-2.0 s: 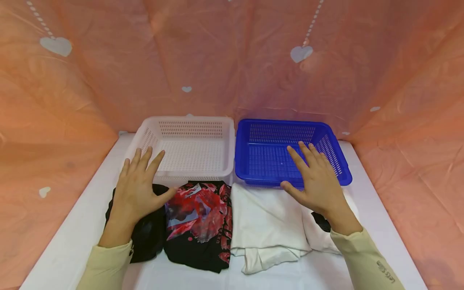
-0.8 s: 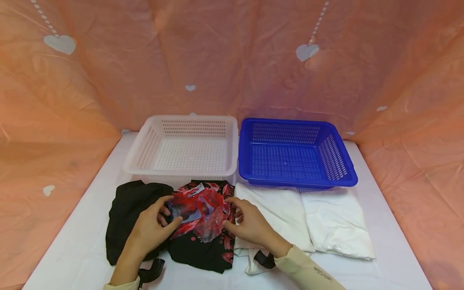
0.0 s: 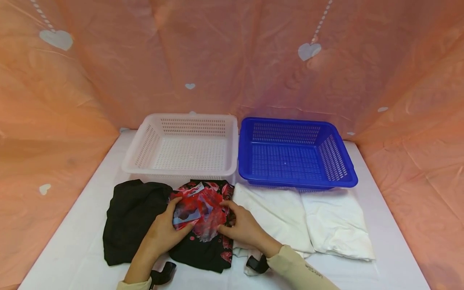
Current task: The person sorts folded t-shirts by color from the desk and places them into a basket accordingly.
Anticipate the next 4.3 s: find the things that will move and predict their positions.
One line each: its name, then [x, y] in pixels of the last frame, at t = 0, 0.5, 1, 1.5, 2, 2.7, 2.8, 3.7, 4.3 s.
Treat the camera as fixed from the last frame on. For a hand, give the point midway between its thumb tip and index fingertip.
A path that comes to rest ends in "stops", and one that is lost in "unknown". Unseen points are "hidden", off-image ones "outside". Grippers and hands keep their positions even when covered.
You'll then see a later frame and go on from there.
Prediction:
black t-shirt with red print: [202, 223] [203, 224] [202, 224] [197, 195] [188, 139] [187, 134] [187, 133] [189, 145] [192, 149]
left hand: [185, 210] [185, 212] [183, 213] [173, 193] [162, 140] [165, 132] [164, 131] [169, 144] [170, 145]
right hand: [216, 216] [215, 215] [217, 216] [217, 191] [209, 137] [204, 130] [203, 129] [201, 143] [200, 146]

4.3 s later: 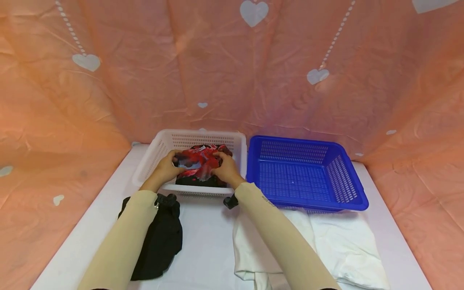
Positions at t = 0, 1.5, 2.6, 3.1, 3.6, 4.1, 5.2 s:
plain black t-shirt: [157, 236] [157, 236] [147, 239] [148, 238] [147, 238] [144, 221] [181, 149]
left hand: [180, 160] [137, 199] [129, 224] [132, 227] [128, 224] [122, 211] [157, 143]
right hand: [209, 162] [185, 193] [169, 223] [162, 227] [160, 229] [161, 216] [198, 148]

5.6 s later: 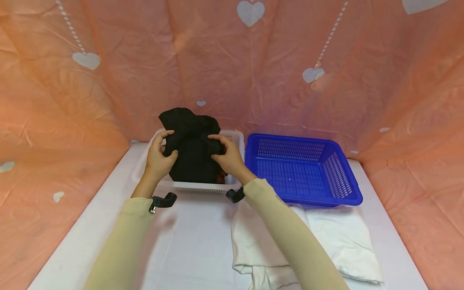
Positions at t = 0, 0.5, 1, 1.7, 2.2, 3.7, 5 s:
plain black t-shirt: [192, 147] [197, 157] [198, 161] stops
off-white folded t-shirt: [264, 243] [264, 243] [264, 243] [264, 243] [264, 243] [272, 237] [278, 213]
left hand: [172, 141] [179, 154] [181, 159] [193, 170] [220, 192] [240, 224] [252, 212]
right hand: [207, 146] [210, 156] [210, 157] [226, 167] [253, 183] [291, 228] [302, 218]

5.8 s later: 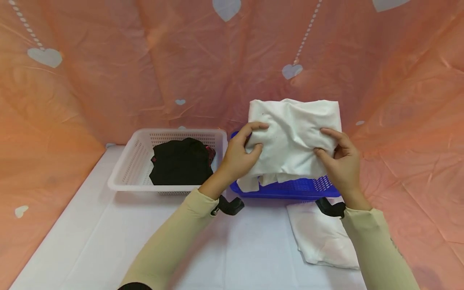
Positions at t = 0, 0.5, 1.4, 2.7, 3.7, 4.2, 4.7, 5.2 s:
off-white folded t-shirt: [292, 141] [296, 149] [279, 167] [277, 171] stops
bright white folded t-shirt: [323, 235] [323, 235] [323, 235] [323, 235] [321, 232] [320, 232] [316, 235] [308, 239]
left hand: [261, 136] [266, 147] [255, 162] [292, 204] [296, 226] [300, 228] [300, 230] [292, 229]
right hand: [316, 139] [319, 146] [296, 163] [330, 200] [333, 219] [331, 220] [328, 225] [329, 233]

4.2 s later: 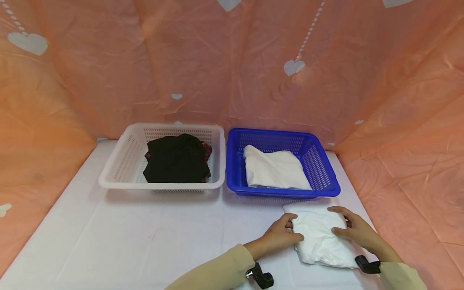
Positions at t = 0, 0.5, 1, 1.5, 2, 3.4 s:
bright white folded t-shirt: [322, 235] [319, 239] [312, 242] [314, 223] [310, 172] [272, 163]
left hand: [297, 228] [297, 230] [290, 228] [289, 212] [279, 168] [255, 165]
right hand: [327, 219] [325, 225] [326, 232] [331, 218] [326, 173] [285, 157]

